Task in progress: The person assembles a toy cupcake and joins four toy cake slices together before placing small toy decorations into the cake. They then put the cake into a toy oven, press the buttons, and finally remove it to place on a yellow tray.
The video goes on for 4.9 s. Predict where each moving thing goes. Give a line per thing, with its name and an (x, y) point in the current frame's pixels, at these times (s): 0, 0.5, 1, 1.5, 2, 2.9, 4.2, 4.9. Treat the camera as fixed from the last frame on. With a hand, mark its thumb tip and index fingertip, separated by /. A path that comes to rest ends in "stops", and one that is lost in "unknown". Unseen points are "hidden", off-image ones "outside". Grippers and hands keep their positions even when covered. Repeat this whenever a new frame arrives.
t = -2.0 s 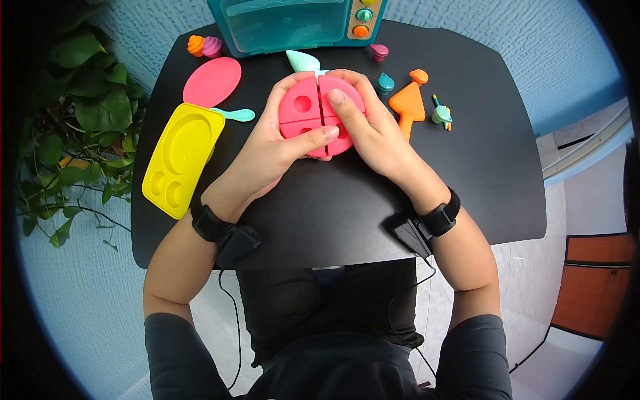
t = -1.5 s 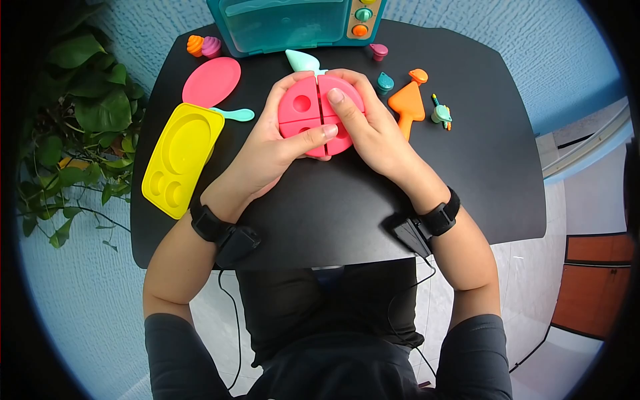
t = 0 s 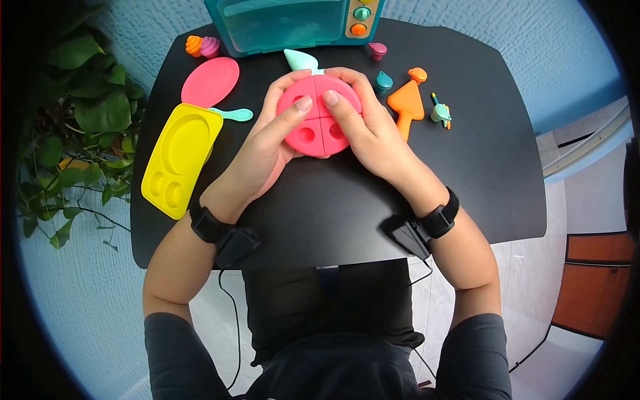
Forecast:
pink toy cake: (319, 116) (319, 115) (318, 116) (318, 117) (319, 119) (305, 119) (303, 121) (293, 130)
left hand: (300, 94)/(310, 77) (297, 91)/(309, 75) (296, 89)/(311, 77) (300, 94)/(309, 76) (298, 94)/(310, 77) (263, 75)/(298, 82) (253, 75)/(293, 77) (233, 72)/(309, 86)
right hand: (328, 96)/(329, 77) (327, 96)/(328, 76) (330, 93)/(325, 79) (328, 95)/(327, 79) (328, 97)/(331, 80) (299, 173)/(314, 75) (304, 169)/(313, 78) (295, 186)/(308, 75)

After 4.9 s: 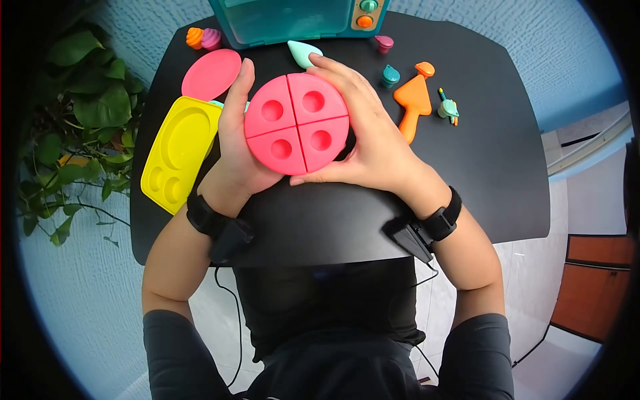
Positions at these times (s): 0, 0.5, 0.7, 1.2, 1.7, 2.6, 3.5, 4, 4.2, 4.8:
pink toy cake: (297, 124) (304, 133) (304, 135) (306, 131) (307, 136) (311, 134) (311, 132) (308, 133) (308, 134) (310, 128)
left hand: (234, 63)/(314, 79) (246, 68)/(319, 83) (243, 69)/(320, 86) (254, 69)/(323, 85) (261, 74)/(321, 88) (276, 77)/(314, 91) (272, 75)/(323, 88) (269, 76)/(320, 88) (266, 76)/(318, 88) (267, 72)/(322, 80)
right hand: (299, 182)/(313, 67) (297, 171)/(302, 81) (300, 168)/(303, 86) (299, 170)/(301, 81) (300, 174)/(297, 85) unknown

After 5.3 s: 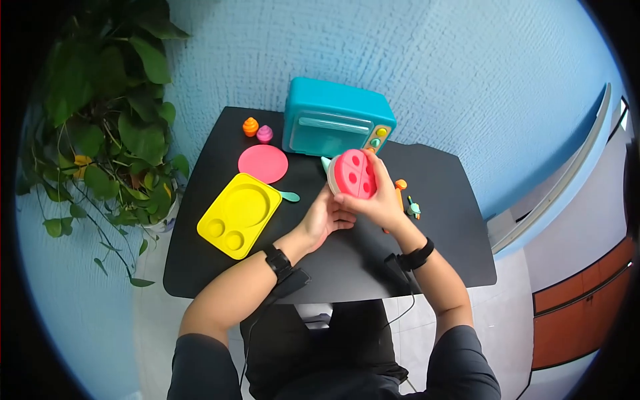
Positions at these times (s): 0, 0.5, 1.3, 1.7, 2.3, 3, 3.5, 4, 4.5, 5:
pink toy cake: (352, 175) (307, 159) (345, 197) (359, 265) (357, 283) (366, 272) (358, 226) (349, 238) stops
pink toy plate: (263, 164) (263, 164) (263, 164) (263, 164) (266, 163) (347, 169) (371, 244) (346, 259) stops
mint green teardrop cake topper: (414, 208) (414, 208) (414, 208) (414, 208) (414, 208) (414, 208) (414, 208) (414, 208) (414, 208) (408, 197)
left hand: (327, 180)/(352, 193) (332, 188)/(337, 180) (322, 188)/(352, 186) (345, 255)/(375, 258) (347, 281)/(349, 287) (357, 268)/(374, 263) (354, 207)/(360, 206) (348, 221)/(347, 217) (351, 219)/(351, 218) (353, 217)/(351, 217)
right hand: (335, 201)/(361, 151) (299, 184)/(313, 138) (330, 150)/(327, 156) (288, 164)/(297, 172) (284, 165)/(290, 172) (373, 172)/(370, 180) (391, 228)/(389, 234) (374, 231)/(372, 233) (410, 208)/(411, 199) (383, 184)/(388, 183)

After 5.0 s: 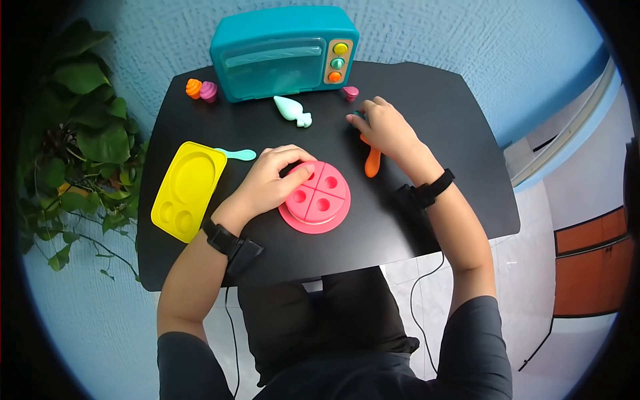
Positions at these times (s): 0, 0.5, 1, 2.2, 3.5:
mint green teardrop cake topper: (393, 127) (382, 114) (372, 103) (362, 129) (304, 154)
teal teardrop cake topper: (358, 116) (328, 151) stops
left hand: (310, 167)/(311, 167) (310, 165)/(311, 162) (311, 166)/(310, 164) (309, 164)/(315, 157) (294, 155)/(305, 146)
right hand: (355, 115)/(365, 113) (339, 104)/(347, 104) (356, 106)/(368, 99) (338, 127)/(341, 120) (322, 180)/(315, 138)

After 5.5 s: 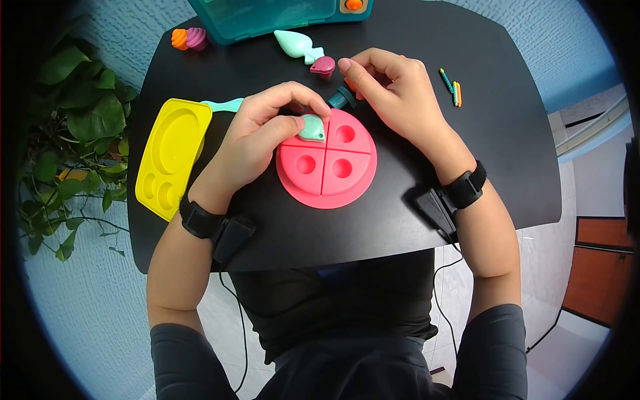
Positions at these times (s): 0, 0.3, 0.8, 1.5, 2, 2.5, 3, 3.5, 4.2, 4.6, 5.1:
pink toy cake: (326, 152) (326, 152) (326, 153) (317, 146) (315, 147) (315, 147) (315, 147) (315, 147) (315, 147) (315, 147) (310, 136)
pink toy plate: (326, 201) (326, 201) (327, 202) (322, 196) (320, 197) (320, 197) (320, 197) (320, 197) (320, 197) (320, 197) (316, 186)
mint green teardrop cake topper: (311, 128) (311, 127) (311, 129) (299, 125) (296, 126) (296, 126) (296, 126) (296, 126) (296, 126) (296, 126) (291, 116)
teal teardrop cake topper: (342, 98) (342, 98) (342, 98) (342, 98) (342, 98) (342, 98) (342, 98) (342, 98) (340, 88) (338, 85) (350, 67)
left hand: (295, 126)/(320, 115) (296, 125)/(320, 113) (289, 148)/(328, 113) (288, 143)/(321, 112) (292, 142)/(322, 108) (286, 144)/(320, 107) (284, 144)/(320, 106) (282, 144)/(319, 108) (284, 143)/(317, 108) (283, 143)/(318, 111) (286, 127)/(313, 105)
right hand: (343, 65)/(348, 74) (343, 66)/(348, 75) (343, 67)/(348, 75) (342, 68)/(348, 77) (346, 67)/(350, 66) (335, 98)/(334, 76) (334, 98)/(334, 76) (333, 102)/(334, 77) (332, 98)/(333, 76) (332, 95)/(332, 73) (336, 78)/(347, 62)

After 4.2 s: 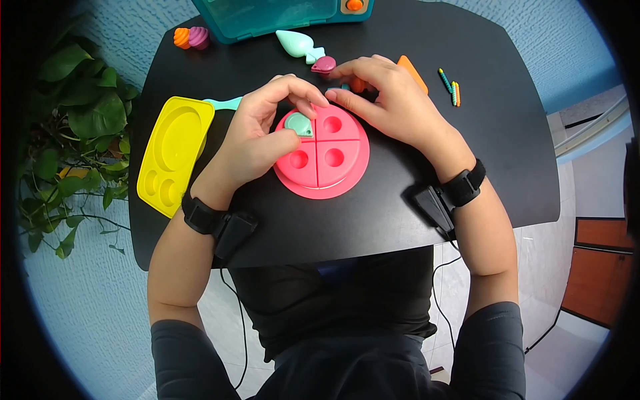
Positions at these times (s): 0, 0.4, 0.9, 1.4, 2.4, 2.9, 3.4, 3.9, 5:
teal teardrop cake topper: (342, 87) (340, 84) (350, 66) (350, 65) (328, 108) (328, 106) (329, 110) stops
left hand: (286, 140)/(319, 106) (285, 140)/(320, 109) (289, 125)/(315, 103) (289, 123)/(314, 103) (312, 116)/(316, 95) (318, 121)/(319, 92) (315, 122)/(318, 92) (321, 132)/(322, 89) (320, 132)/(323, 91)
right hand: (333, 97)/(335, 75) (333, 93)/(334, 72) (337, 77)/(348, 62) (338, 74)/(342, 61) (327, 92)/(324, 87) (326, 88)/(324, 88) (325, 93)/(324, 89) (323, 95)/(323, 92) (322, 97)/(322, 94)

